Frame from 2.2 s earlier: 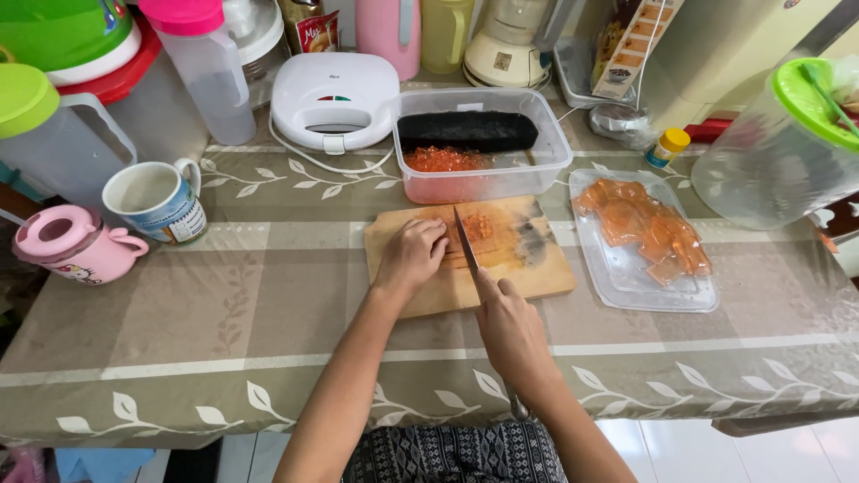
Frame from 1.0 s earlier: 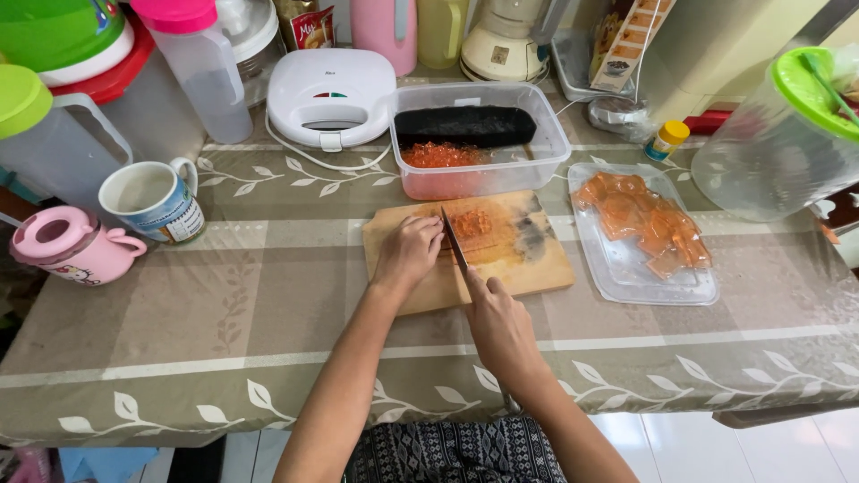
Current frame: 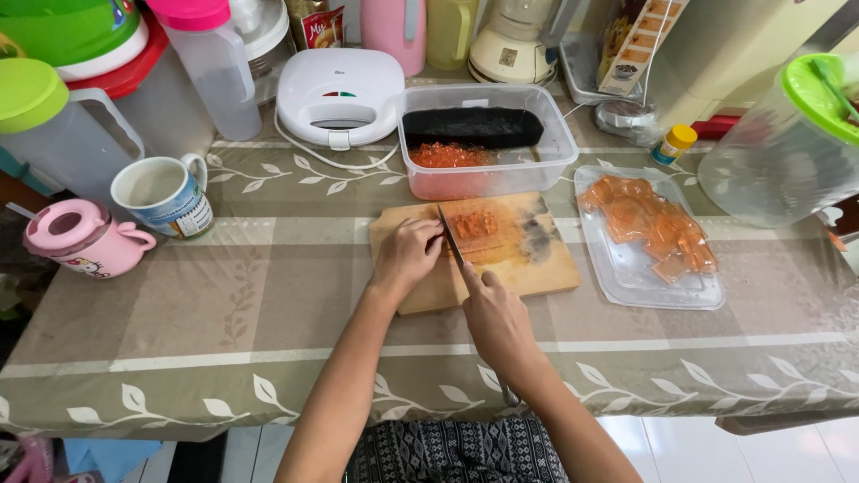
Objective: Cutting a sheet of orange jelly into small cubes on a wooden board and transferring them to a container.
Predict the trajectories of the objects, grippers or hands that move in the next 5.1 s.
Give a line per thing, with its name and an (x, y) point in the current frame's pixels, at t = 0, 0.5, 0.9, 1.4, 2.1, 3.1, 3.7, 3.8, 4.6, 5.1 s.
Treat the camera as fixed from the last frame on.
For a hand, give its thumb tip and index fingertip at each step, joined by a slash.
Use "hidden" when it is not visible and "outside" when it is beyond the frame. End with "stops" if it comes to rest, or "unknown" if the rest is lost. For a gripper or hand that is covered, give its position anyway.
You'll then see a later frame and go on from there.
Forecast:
steel kitchen knife: (464, 272) (469, 272) (477, 264) (489, 265) (486, 252) stops
bunch of diced orange jelly: (470, 225) (470, 225) (470, 225) (470, 225) (469, 218) (469, 215) (460, 160) (456, 146) (452, 150) (460, 144)
left hand: (441, 240)/(442, 233) (442, 238)/(443, 233) (432, 218)/(435, 212) (449, 234)/(445, 201) (450, 250)/(448, 211) (467, 252)/(454, 211) (474, 187)/(463, 153) (467, 175)/(458, 140) (444, 149)/(448, 133) (445, 150)/(447, 132)
right hand: (477, 298)/(465, 263) (478, 300)/(471, 265) (493, 286)/(478, 255) (503, 266)/(477, 257) (483, 246)/(477, 231) (467, 244)/(459, 215) (470, 181)/(466, 155) (466, 167)/(463, 139) (462, 168)/(453, 151) (464, 246)/(448, 234)

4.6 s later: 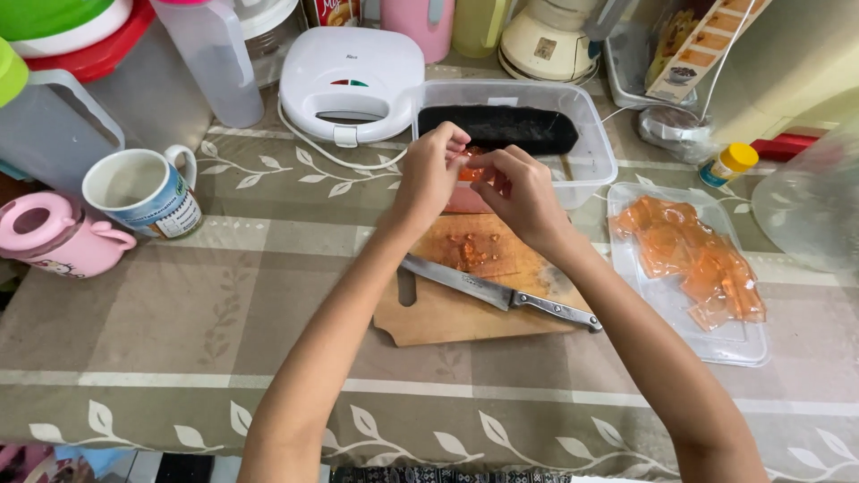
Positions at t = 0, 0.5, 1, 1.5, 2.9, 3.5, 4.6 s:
left hand: (462, 159)/(467, 141) (462, 160)/(466, 140) (452, 189)/(461, 165) (457, 193)/(468, 182) (478, 271)/(475, 250) (495, 237)/(493, 208) (448, 227)/(449, 210)
right hand: (480, 185)/(472, 166) (475, 274)/(457, 259) (463, 255)/(467, 248) (480, 246)/(471, 252) (488, 268)/(485, 251) (488, 231)/(494, 207) (481, 274)/(453, 264)

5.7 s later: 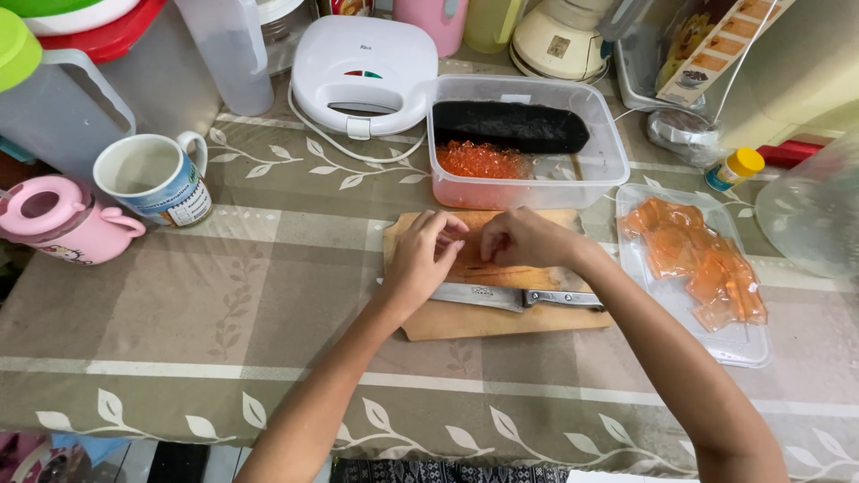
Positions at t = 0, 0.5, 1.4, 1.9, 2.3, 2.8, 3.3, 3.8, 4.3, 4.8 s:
small orange jelly sheet: hidden hidden hidden hidden (666, 237) (665, 235) (665, 231) (692, 224) (559, 250) (491, 256)
left hand: (460, 241)/(463, 229) (459, 242)/(460, 230) (463, 246)/(469, 237) (572, 268)/(582, 259) (650, 254)/(664, 233) (647, 248)/(659, 230) (658, 243)/(674, 225) (702, 235)/(691, 207) (554, 252)/(548, 240) (471, 250)/(467, 225)
right hand: (498, 264)/(487, 261) (487, 157)/(471, 152) (500, 163)/(490, 155) (683, 238)/(680, 229) (667, 258)/(679, 239) (673, 251)/(673, 229) (669, 244)/(673, 232) (709, 229)/(708, 222) (576, 253)/(575, 239) (522, 257)/(514, 241)

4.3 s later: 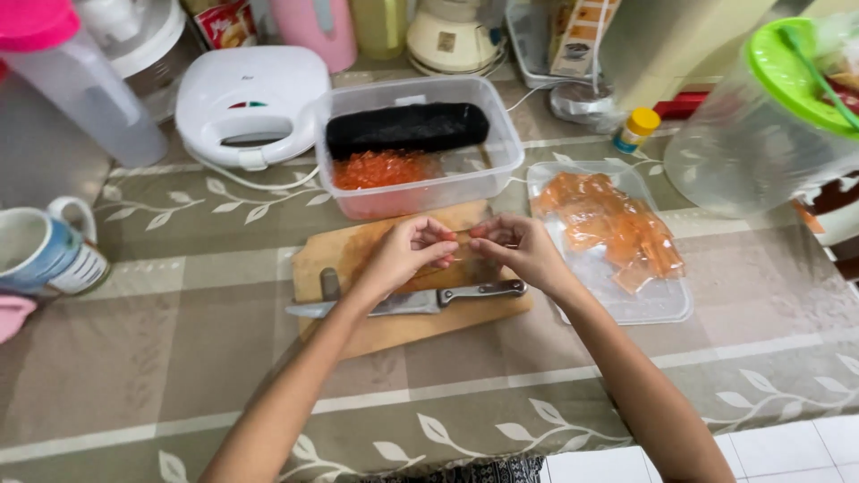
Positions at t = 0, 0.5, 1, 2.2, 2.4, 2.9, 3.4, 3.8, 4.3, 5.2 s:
steel kitchen knife: (416, 301) (416, 301) (418, 306) (424, 250) (423, 249) (420, 249) (432, 243) (431, 235) (428, 251) (436, 239)
small orange jelly sheet: (462, 246) (390, 266) (367, 255) stops
left hand: (457, 247)/(453, 237) (378, 261)/(370, 237) (335, 231)/(327, 207) (415, 299)/(407, 270) (415, 298)/(407, 270) (414, 297)/(408, 270) (418, 298)/(414, 266) (418, 299)/(414, 269) stops
right hand: (474, 246)/(473, 232) (424, 259)/(416, 244) (437, 314)/(435, 293) (443, 247)/(442, 242) (441, 246)/(440, 240) (438, 245)/(439, 243) (454, 237)/(452, 236) (447, 232)/(446, 230) (445, 245)/(444, 246) (455, 236)/(452, 236)

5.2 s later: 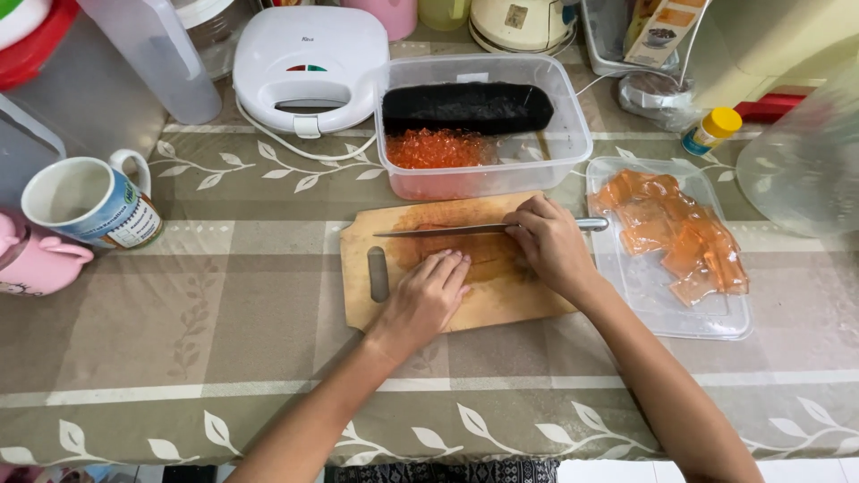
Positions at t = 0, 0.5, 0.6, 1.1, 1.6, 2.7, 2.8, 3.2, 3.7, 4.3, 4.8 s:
steel kitchen knife: (489, 228) (481, 245) (481, 245) (483, 245) (482, 242) (481, 248) (479, 244) (485, 237) (488, 249) stops
left hand: (468, 289)/(468, 263) (465, 288)/(462, 273) (465, 287)/(462, 272) (464, 286)/(460, 274) (460, 284)/(458, 273) (462, 285)/(459, 274) (462, 286)/(460, 274) (462, 285)/(459, 268) (459, 283)/(456, 283) (461, 286)/(458, 279) (451, 270)/(451, 257)
right hand: (511, 227)/(508, 227) (503, 242)/(501, 242) (502, 242)/(500, 242) (506, 241)/(504, 241) (507, 241)/(501, 238) (502, 245)/(500, 246) (499, 240)/(498, 242) (508, 238)/(504, 233) (512, 246)/(507, 244) (500, 240)/(500, 240) (509, 243)/(503, 242)

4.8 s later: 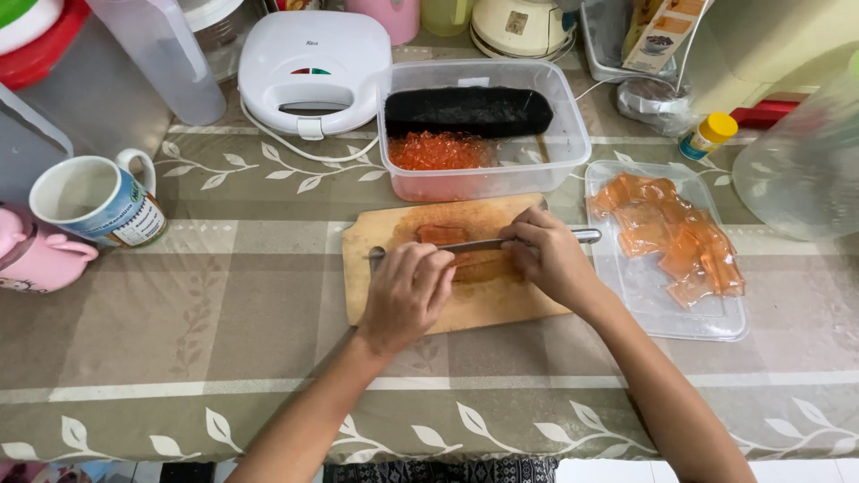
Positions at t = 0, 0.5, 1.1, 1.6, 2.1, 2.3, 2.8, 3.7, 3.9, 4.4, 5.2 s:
steel kitchen knife: (485, 244) (477, 238) (527, 269) (525, 308) (503, 301) (516, 290) (506, 293) (504, 290) (502, 291) (500, 291) (494, 293)
left hand: (452, 269)/(452, 256) (408, 243)/(411, 232) (448, 251)/(444, 226) (459, 245)/(449, 227) (452, 236)/(440, 226) (460, 240)/(453, 228) (456, 244)/(448, 237) stops
right hand: (509, 244)/(503, 242) (496, 234)/(496, 234) (543, 289)/(548, 280) (533, 322)/(529, 300) (509, 313)/(507, 292) (525, 313)/(521, 290) (513, 319)/(510, 290) (510, 318)/(500, 281) (507, 323)/(499, 287) (509, 326)/(501, 290) (501, 323)/(492, 290)

